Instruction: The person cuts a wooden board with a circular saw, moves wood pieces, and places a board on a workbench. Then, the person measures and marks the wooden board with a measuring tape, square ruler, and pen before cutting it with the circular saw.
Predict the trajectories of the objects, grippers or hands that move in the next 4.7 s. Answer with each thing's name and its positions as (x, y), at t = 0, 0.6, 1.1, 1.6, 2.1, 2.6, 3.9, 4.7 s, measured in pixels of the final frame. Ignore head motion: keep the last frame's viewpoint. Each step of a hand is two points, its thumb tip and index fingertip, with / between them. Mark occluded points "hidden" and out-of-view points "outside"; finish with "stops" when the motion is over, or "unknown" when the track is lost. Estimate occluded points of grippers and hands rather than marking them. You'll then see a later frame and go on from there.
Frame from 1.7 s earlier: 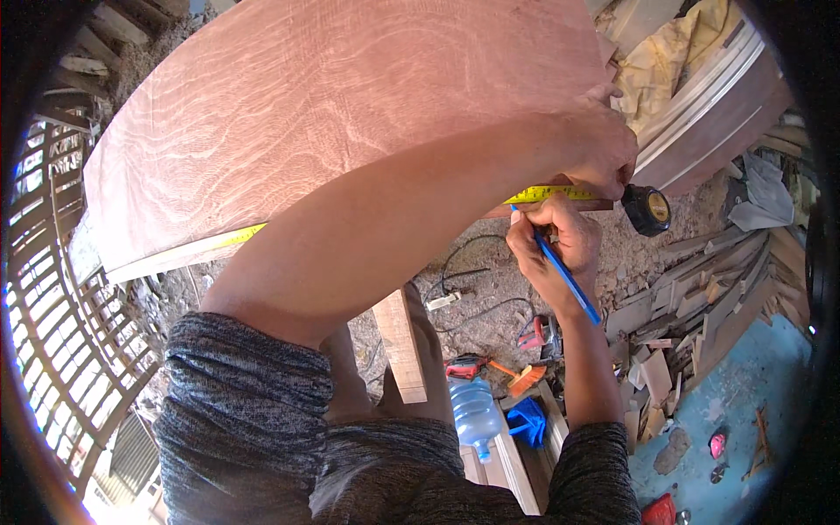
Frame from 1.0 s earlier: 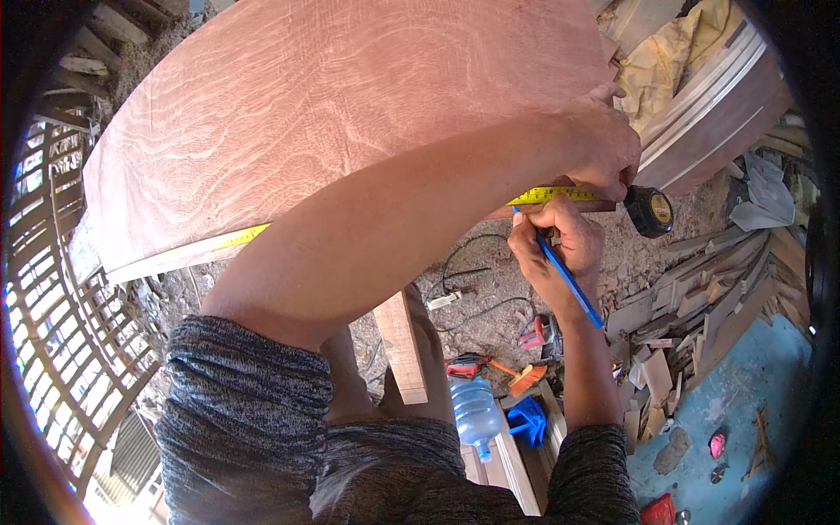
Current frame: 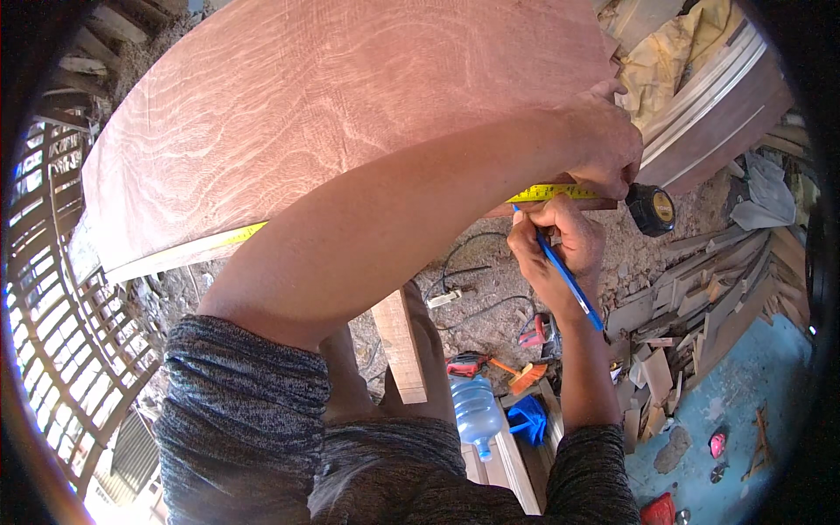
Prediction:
black tape measure with yellow blade: (650, 209) (650, 209) (650, 208) (645, 205) (626, 151) (578, 77) outside (633, 62)
blue pen: (559, 269) (560, 269) (557, 269) (669, 235) (658, 199) (671, 151) (683, 101) (663, 86)
left hand: (615, 191)/(616, 182) (616, 191)/(619, 182) (616, 192)/(617, 184) (612, 195)/(611, 182) (316, 96)/(275, 22) (138, 272)/(158, 256) (131, 191)/(140, 184) (191, 94)/(201, 85)
right hand: (512, 219)/(540, 230) (512, 221)/(539, 233) (514, 219)/(538, 230) (634, 199)/(661, 176) (638, 161)/(633, 133) (638, 124)/(633, 118) (644, 74)/(641, 72) (611, 56)/(615, 61)

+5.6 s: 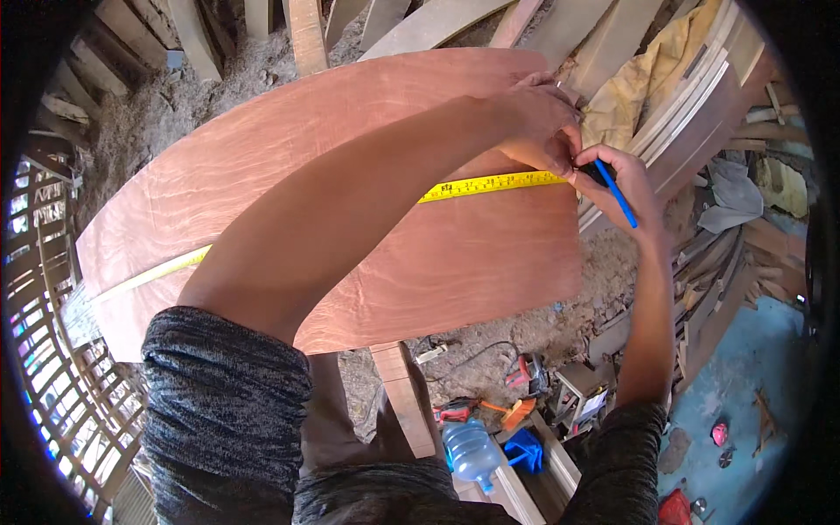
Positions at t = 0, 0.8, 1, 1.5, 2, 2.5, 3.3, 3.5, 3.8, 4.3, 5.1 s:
black tape measure with yellow blade: (591, 172) (608, 180) (606, 182) (615, 191) (603, 185) (609, 187) stops
blue pen: (616, 193) (638, 205) (660, 252) (533, 260) (550, 262) (524, 261) stops
left hand: (567, 179)/(575, 153) (572, 176)/(574, 166) (574, 177)/(573, 164) (580, 183)/(582, 170) (587, 176)/(590, 159) (569, 179)/(572, 165) (574, 178)/(578, 164) stops
right hand: (575, 179)/(585, 167) (602, 177)/(614, 159) (629, 198)/(631, 180) (495, 220)/(505, 215) (510, 217)/(517, 213) (483, 217)/(501, 224) (488, 209)/(502, 218) (485, 211)/(506, 216) (485, 213)/(506, 218) (484, 215)/(506, 220) (487, 220)/(507, 224)

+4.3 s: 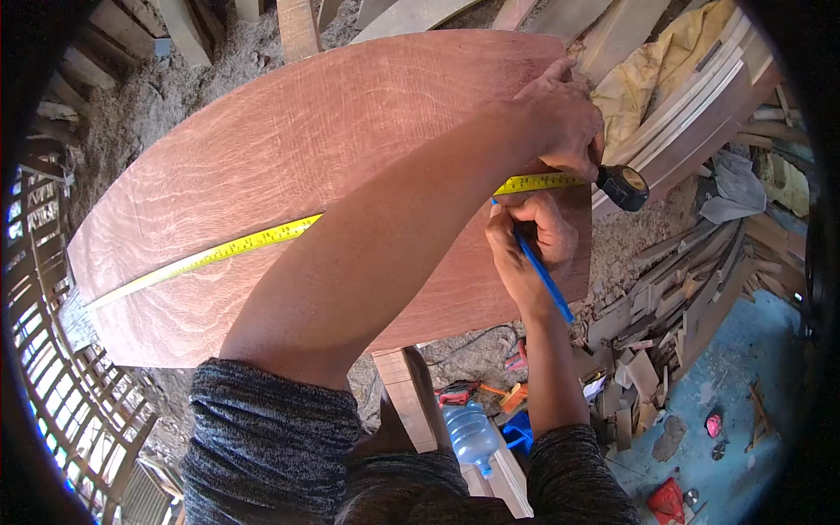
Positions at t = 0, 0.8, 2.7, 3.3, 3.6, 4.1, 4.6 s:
black tape measure with yellow blade: (623, 186) (622, 188) outside (521, 496) (570, 437) (582, 406) (581, 405)
blue pen: (534, 261) (535, 264) outside (517, 504) (554, 450) (578, 404) (560, 414)
left hand: (585, 178)/(589, 160) (587, 179)/(592, 160) outside (465, 471)/(467, 448) (462, 431)/(451, 416) (484, 407)/(470, 400) (502, 428)/(491, 415)
right hand: (491, 214)/(514, 222) (493, 221)/(515, 226) outside (518, 507)/(519, 493) (576, 438)/(575, 432) (580, 406)/(584, 407) (567, 411)/(570, 409)

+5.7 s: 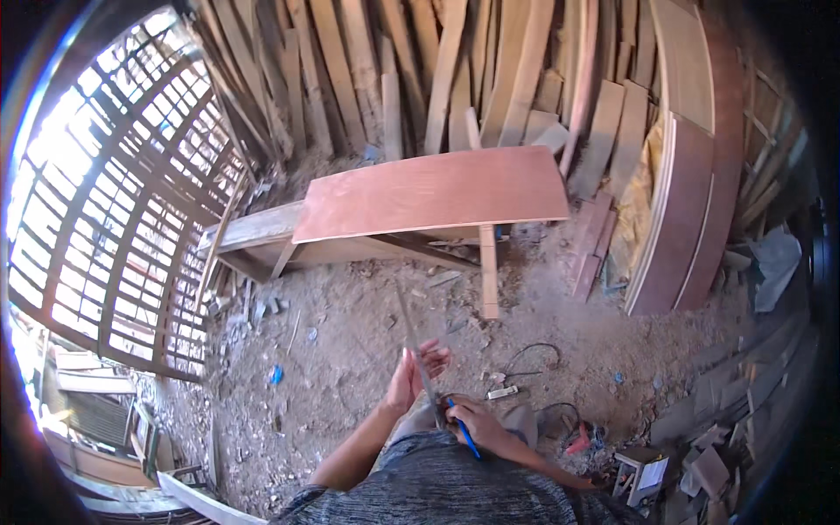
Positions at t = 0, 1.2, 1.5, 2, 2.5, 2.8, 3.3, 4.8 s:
blue pen: (465, 430) (505, 292) (488, 300) (521, 276) (535, 255) (536, 243) (536, 245) (556, 234)
steel square ruler with red handle: (419, 361) (428, 268) (397, 292) (468, 285) (514, 255) (515, 247) stops
left hand: (407, 347)/(439, 343) (457, 212)/(462, 211) (433, 223)/(435, 223) (468, 219)/(465, 211) (502, 240)/(515, 203) stops
right hand: (453, 426)/(451, 412) (482, 277)/(495, 279) (466, 288)/(480, 289) (501, 265)/(512, 268) (520, 238)/(528, 247) (522, 226)/(531, 237) (521, 228)/(531, 239) (553, 220)/(556, 228)

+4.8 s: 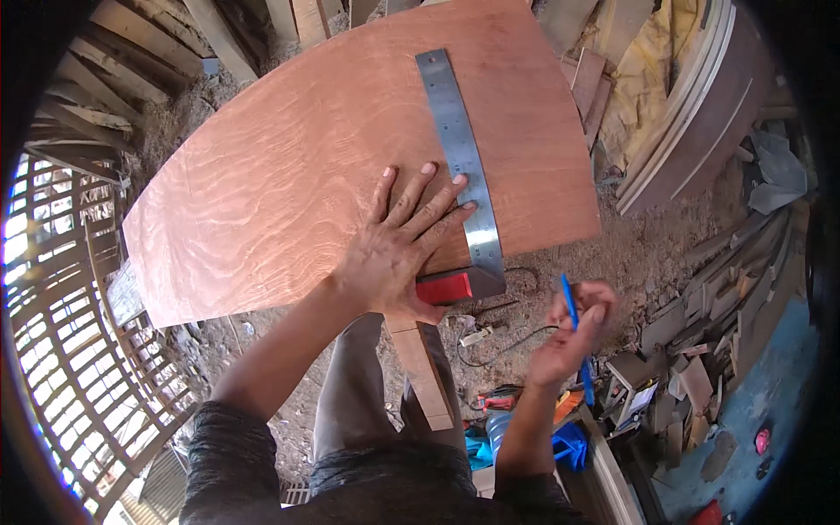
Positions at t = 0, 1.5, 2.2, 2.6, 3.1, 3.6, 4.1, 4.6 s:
blue pen: (576, 337) (559, 228) (513, 162) (550, 330) (560, 317) (483, 373) (545, 398) (589, 387)
steel square ruler with red handle: (463, 163) (461, 165) (465, 163) (462, 163) (461, 160) (437, 211) (276, 154) (382, 121)
left hand: (436, 314)/(472, 204) (430, 318)/(472, 207) (440, 316)/(476, 208) (431, 318)/(471, 207) (439, 316)/(472, 207) (434, 346)/(445, 259) (210, 304)/(198, 248) (331, 37)/(340, 50)
right hand: (575, 288)/(576, 287) (525, 208)/(530, 205) (489, 143)/(494, 135) (520, 300)/(527, 296) (540, 292)/(532, 289) (454, 346)/(466, 338) (535, 371)/(536, 360) (595, 353)/(588, 346)

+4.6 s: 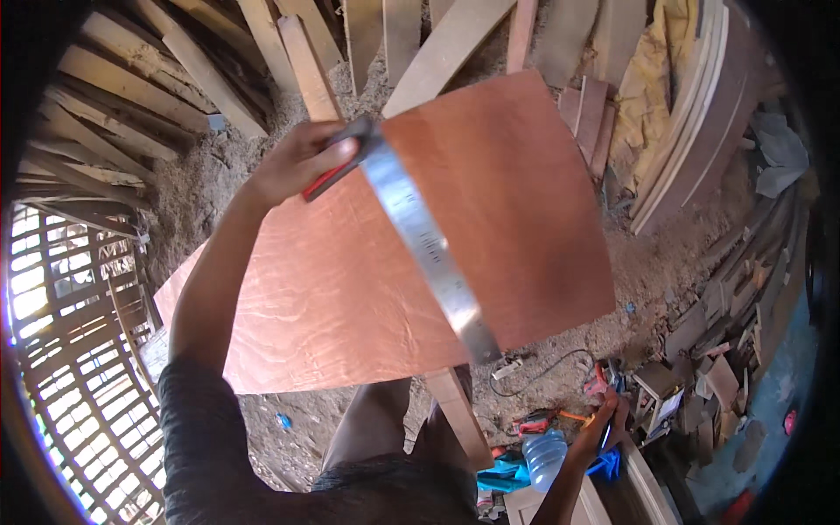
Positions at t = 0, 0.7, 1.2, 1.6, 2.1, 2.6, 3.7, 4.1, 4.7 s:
blue pen: (609, 427) (586, 395) (585, 393) (583, 390) (583, 392) (584, 393) (583, 397) (582, 397) (597, 398)
steel square ruler with red handle: (417, 230) (468, 188) (462, 181) (463, 180) (463, 179) (461, 184) stops
left hand: (356, 147)/(362, 148) (427, 112)/(419, 112) (430, 109)/(418, 108) (434, 111)/(415, 109) (434, 112)/(419, 105) (426, 112)/(414, 99) stops
right hand: (614, 399)/(609, 390) (589, 377)/(581, 374) (585, 376)/(577, 374) (583, 374)/(576, 372) (584, 375)/(575, 375) (585, 374)/(577, 372) (586, 378)/(575, 375) (584, 378)/(575, 375) (608, 377)/(595, 371)

